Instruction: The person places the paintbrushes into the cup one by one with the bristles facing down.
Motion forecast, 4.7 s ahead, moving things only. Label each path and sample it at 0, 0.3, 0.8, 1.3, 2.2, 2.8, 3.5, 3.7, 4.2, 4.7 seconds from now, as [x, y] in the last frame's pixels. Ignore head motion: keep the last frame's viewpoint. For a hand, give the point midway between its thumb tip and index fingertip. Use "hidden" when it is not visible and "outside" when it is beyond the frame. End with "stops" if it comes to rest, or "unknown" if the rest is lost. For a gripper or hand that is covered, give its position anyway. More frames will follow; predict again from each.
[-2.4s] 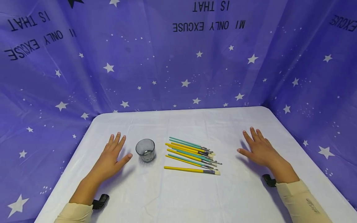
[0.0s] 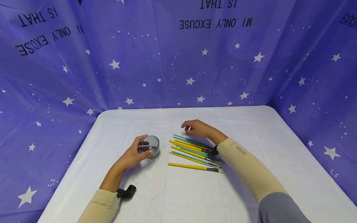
thin teal paintbrush: [193, 141] [193, 141] [193, 141] [193, 141] [194, 137] [190, 133] [181, 135] [178, 134] [173, 123] [170, 116]
right hand: [183, 131] [178, 132] [176, 135] [176, 136] [178, 130] [177, 119] [177, 113] [177, 111] [179, 104] [178, 99]

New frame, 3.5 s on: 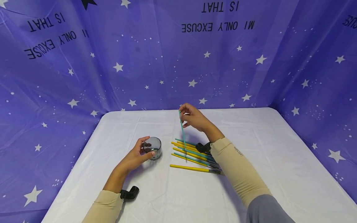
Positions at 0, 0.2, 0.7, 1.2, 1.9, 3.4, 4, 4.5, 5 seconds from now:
thin teal paintbrush: [183, 136] [180, 135] [175, 124] [172, 117] [160, 130] [153, 134] [156, 134] stops
right hand: [179, 114] [179, 112] [181, 105] [180, 101] [165, 114] [154, 118] [162, 120] [169, 128] [175, 135]

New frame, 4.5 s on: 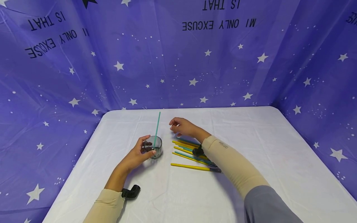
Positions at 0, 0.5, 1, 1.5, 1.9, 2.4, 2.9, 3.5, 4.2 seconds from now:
teal paintbrush: [194, 143] [194, 143] [194, 143] [197, 145] [198, 145] [197, 140] [195, 136] [189, 135] [180, 129]
right hand: [170, 127] [176, 134] [179, 139] [178, 139] [179, 139] [179, 133] [177, 126] [176, 117] [177, 106]

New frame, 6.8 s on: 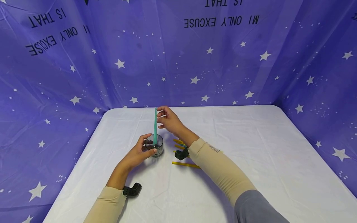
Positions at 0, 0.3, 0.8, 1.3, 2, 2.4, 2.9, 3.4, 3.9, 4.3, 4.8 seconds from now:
yellow paintbrush: [199, 146] [199, 146] [199, 146] [199, 146] [199, 146] [199, 146] [199, 146] [199, 146] [199, 143] [199, 141] [199, 139]
right hand: [156, 115] [158, 119] [169, 129] [179, 137] [180, 140] [180, 141] [181, 141] [181, 141] [182, 137] [182, 134] [182, 129]

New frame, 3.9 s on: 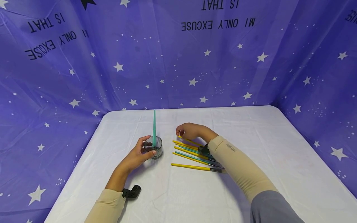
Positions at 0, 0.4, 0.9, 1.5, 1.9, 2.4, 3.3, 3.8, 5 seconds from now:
yellow paintbrush: [198, 144] [198, 142] [197, 140] [196, 137] [193, 134] [190, 131] [187, 128] [183, 122] [163, 126]
right hand: [180, 138] [181, 135] [180, 130] [180, 124] [182, 117] [185, 110] [190, 107] [190, 102] [165, 106]

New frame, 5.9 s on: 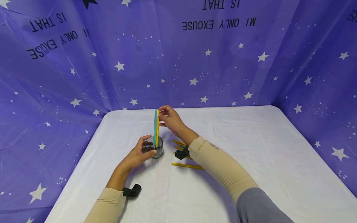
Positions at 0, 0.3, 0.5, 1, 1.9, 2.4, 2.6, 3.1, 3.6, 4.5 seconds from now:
right hand: [157, 113] [159, 114] [161, 116] [170, 125] [177, 140] [176, 143] [176, 143] [176, 143] [177, 141] [175, 133]

